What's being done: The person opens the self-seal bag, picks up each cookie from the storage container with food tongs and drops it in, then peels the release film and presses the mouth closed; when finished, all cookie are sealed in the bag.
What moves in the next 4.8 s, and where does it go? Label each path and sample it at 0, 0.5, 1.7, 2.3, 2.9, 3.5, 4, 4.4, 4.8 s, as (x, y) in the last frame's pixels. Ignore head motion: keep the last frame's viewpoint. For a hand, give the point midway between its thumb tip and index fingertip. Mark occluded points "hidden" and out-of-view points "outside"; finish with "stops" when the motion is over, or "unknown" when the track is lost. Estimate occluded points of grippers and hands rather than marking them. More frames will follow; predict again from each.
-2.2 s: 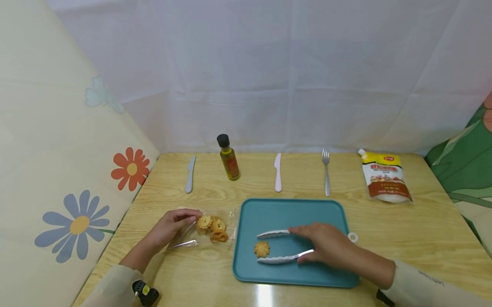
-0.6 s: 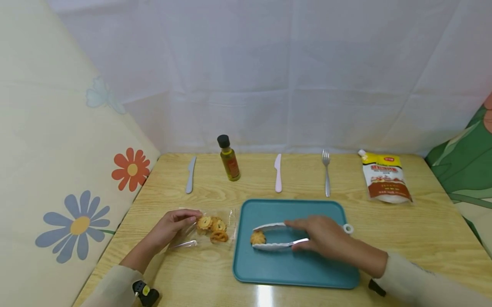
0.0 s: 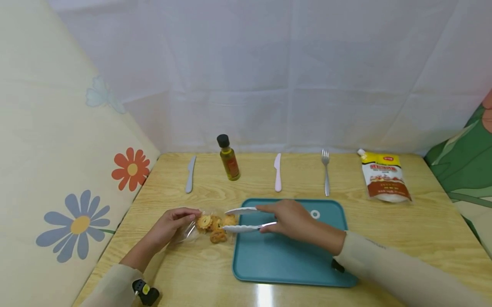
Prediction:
metal tongs with white tips: (267, 217) (247, 215) (246, 216) (269, 219) (311, 220) (364, 236) (393, 245) (409, 253) (419, 256)
round golden cookie: (229, 222) (211, 219) (205, 220) stops
right hand: (242, 218) (224, 215) (222, 215) (245, 217) (292, 216) (333, 210) (367, 220) (388, 230) (398, 234)

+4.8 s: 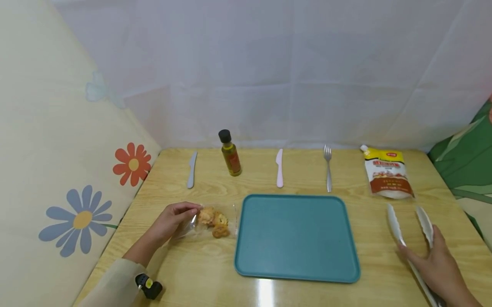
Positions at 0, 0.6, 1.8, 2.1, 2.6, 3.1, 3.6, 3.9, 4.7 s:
left hand: (185, 207) (186, 207) (203, 197) (222, 202) (220, 206) stops
right hand: (400, 231) (407, 236) (255, 210) (230, 204) (222, 203) (223, 201) (218, 204) stops

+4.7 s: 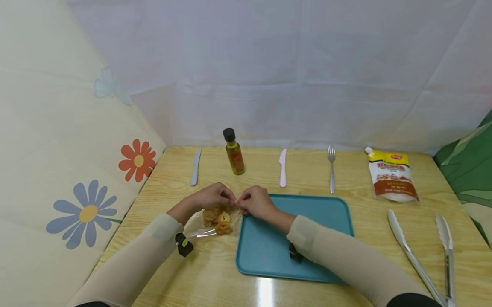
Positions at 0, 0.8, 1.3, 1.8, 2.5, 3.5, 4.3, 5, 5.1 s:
thin clear release film strip: hidden hidden (241, 209) (241, 227) (250, 235) (262, 243) (363, 256) (415, 246) (421, 249)
right hand: (222, 203) (226, 200) (227, 203) (232, 216) (250, 230) (264, 242) (355, 234) (379, 221) (376, 220)

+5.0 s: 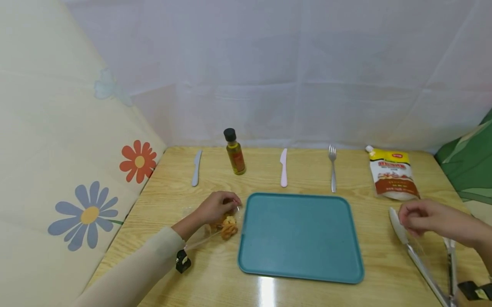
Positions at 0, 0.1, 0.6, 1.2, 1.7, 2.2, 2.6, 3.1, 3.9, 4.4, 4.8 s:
clear self-seal bag with cookies: (218, 226) (218, 226) (218, 226) (218, 226) (218, 226) (218, 226) (217, 226) (217, 226) (217, 213) (220, 202) (221, 205)
thin clear release film strip: (417, 245) (424, 247) (385, 240) (382, 237) stops
left hand: (224, 204) (224, 204) (225, 204) (224, 204) (224, 203) (223, 203) (223, 203) (223, 201) (195, 180) (173, 180) (176, 191)
right hand: (381, 220) (377, 219) (364, 215) (364, 213) (367, 207) (292, 221) (221, 231) (214, 228) (213, 214) (219, 189) (221, 184)

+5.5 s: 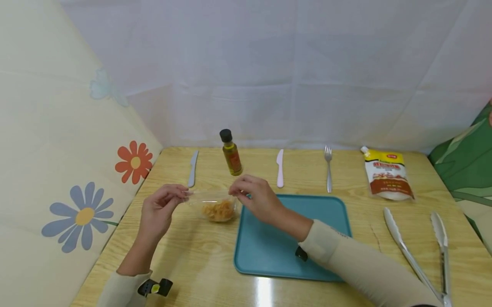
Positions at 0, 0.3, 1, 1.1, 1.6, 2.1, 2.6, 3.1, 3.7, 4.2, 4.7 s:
clear self-seal bag with cookies: (214, 206) (215, 205) (214, 207) (213, 207) (216, 208) (216, 208) (214, 212) (205, 243) (210, 230) stops
left hand: (170, 195) (169, 193) (181, 193) (184, 193) (193, 198) (181, 197) (173, 197) (165, 216) (181, 202) (188, 197) (202, 216)
right hand: (216, 194) (215, 195) (197, 194) (197, 196) (200, 197) (215, 196) (220, 199) (210, 221) (215, 199) (218, 199) (206, 224)

